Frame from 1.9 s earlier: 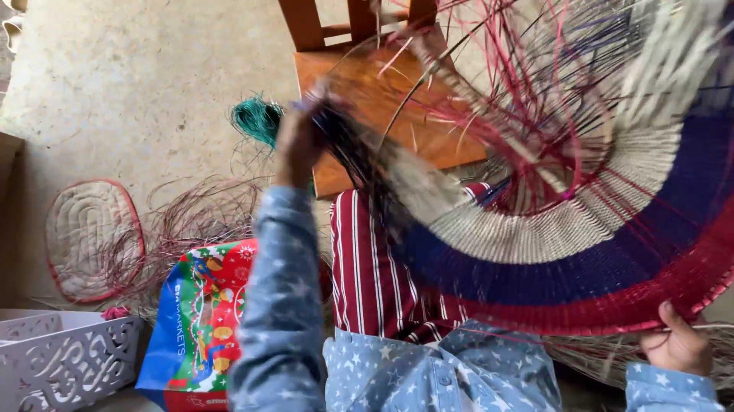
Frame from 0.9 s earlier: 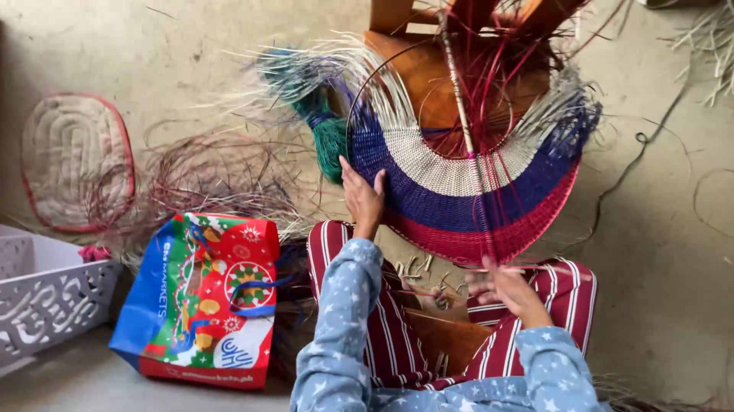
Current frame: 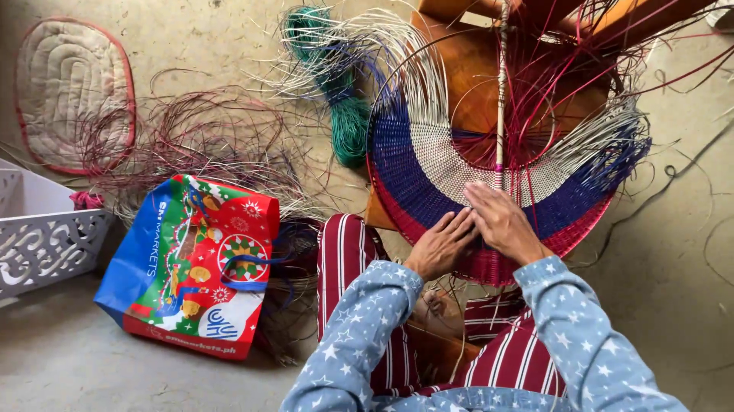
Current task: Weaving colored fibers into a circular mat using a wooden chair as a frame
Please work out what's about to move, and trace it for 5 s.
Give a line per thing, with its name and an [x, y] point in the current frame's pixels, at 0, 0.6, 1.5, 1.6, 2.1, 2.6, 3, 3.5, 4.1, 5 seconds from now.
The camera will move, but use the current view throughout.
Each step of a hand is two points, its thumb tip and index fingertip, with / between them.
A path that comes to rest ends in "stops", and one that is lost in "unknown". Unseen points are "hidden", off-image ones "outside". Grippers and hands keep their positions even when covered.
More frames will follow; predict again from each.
left hand: [470, 250]/[478, 230] [475, 256]/[481, 234] [476, 254]/[484, 233] [477, 254]/[483, 235] [475, 255]/[483, 239] [463, 252]/[469, 243] [465, 246]/[476, 238] [471, 251]/[477, 234] [464, 224]/[462, 180] [415, 270]/[419, 239]
right hand: [476, 216]/[464, 194] [454, 200]/[445, 180] [437, 173]/[429, 152] [436, 171]/[428, 150] [434, 177]/[427, 153] [427, 203]/[419, 182] [412, 183]/[412, 159] [430, 179]/[429, 155] [542, 361]/[549, 345] [527, 365]/[535, 350]

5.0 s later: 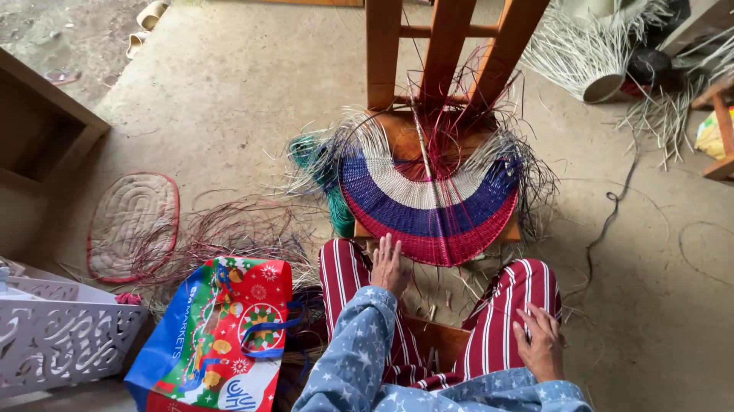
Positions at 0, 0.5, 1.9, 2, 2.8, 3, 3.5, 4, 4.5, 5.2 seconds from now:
left hand: [402, 268]/[398, 240] [414, 223]/[392, 197] [444, 211]/[424, 190] [448, 211]/[427, 188] [450, 212]/[416, 184] [450, 213]/[414, 185] [434, 210]/[409, 186] [378, 235]/[361, 217] [392, 235]/[373, 214] [405, 214]/[385, 193]
right hand: [516, 327]/[517, 311] [525, 330]/[527, 314] [515, 320]/[515, 310] [515, 319]/[515, 310] [516, 316]/[517, 308] [517, 316]/[517, 308] [516, 315]/[517, 307] [510, 308]/[512, 299] stops

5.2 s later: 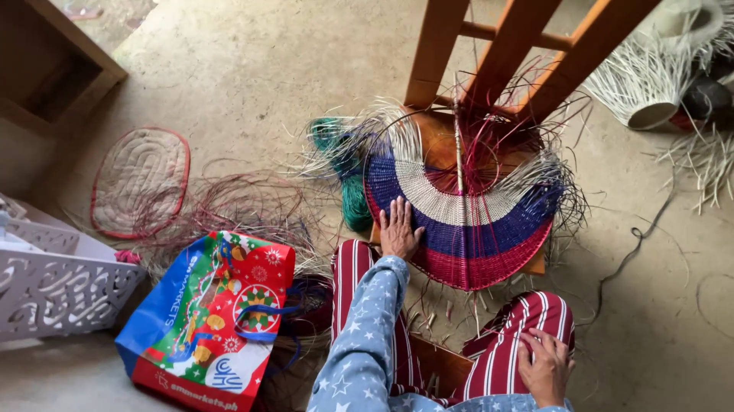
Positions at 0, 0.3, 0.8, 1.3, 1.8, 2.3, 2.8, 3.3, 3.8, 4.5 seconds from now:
left hand: [423, 226]/[405, 199] [421, 227]/[403, 201] [397, 239]/[382, 220] [417, 276]/[405, 271] [417, 266]/[419, 272] [424, 268]/[423, 274] [432, 285]/[432, 287] [429, 283]/[428, 282] [426, 280]/[423, 276] [449, 318]/[446, 311]
right hand: [519, 347]/[521, 335] [516, 342]/[517, 333] [518, 341]/[520, 331] [516, 338]/[517, 329] [519, 341]/[520, 332] [517, 340]/[518, 332] [518, 340]/[518, 331] [516, 341]/[517, 333] [517, 340]/[515, 331] [515, 329]/[513, 319]

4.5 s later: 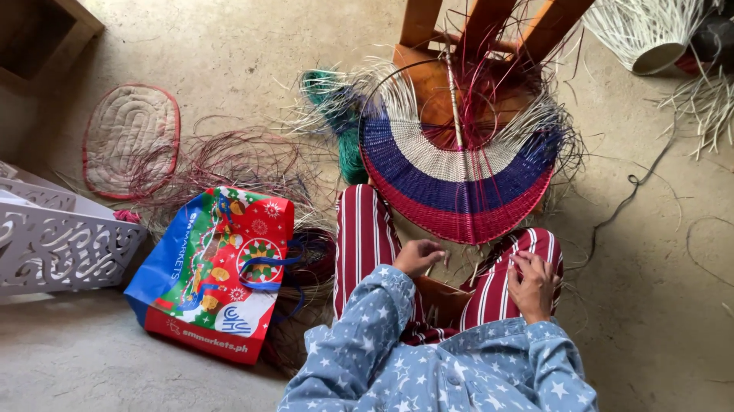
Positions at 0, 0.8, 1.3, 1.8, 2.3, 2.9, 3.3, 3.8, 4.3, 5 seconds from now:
left hand: [445, 257]/[443, 251] [461, 283]/[462, 280] [425, 225]/[422, 224] [440, 231]/[439, 229] [440, 231]/[440, 230] [445, 231]/[444, 229] [443, 229]/[444, 230] [448, 233]/[446, 235] [449, 231]/[447, 232] [447, 229]/[442, 240]
right hand: [509, 266]/[508, 257] [433, 244]/[432, 227] [446, 229]/[445, 225] [446, 229]/[445, 227] [448, 230]/[447, 228] [455, 229]/[455, 227] [496, 193]/[489, 194] [482, 210]/[479, 202] [462, 241]/[460, 239] [457, 243]/[458, 247]

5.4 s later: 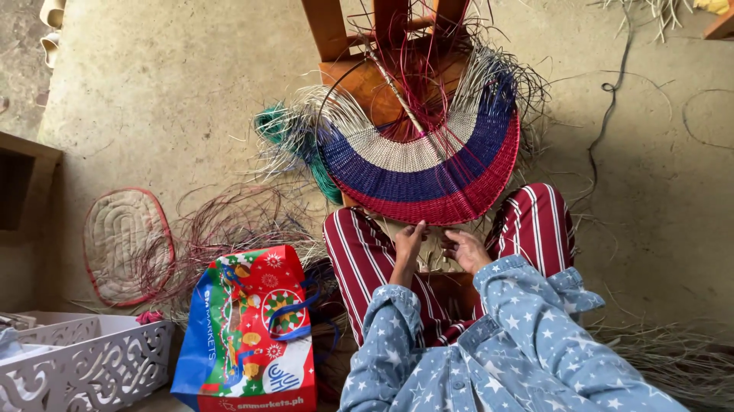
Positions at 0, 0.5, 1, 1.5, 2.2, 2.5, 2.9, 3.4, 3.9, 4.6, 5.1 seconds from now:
left hand: [423, 221]/[425, 229] [417, 215]/[420, 223] [407, 212]/[410, 222] [409, 213]/[411, 221] [416, 217]/[414, 220] stops
right hand: [445, 231]/[450, 229] [462, 227]/[460, 226] [457, 234]/[456, 234] [440, 246]/[448, 240] [440, 226]/[444, 227] [443, 228]/[446, 231] [440, 226]/[442, 229] stops

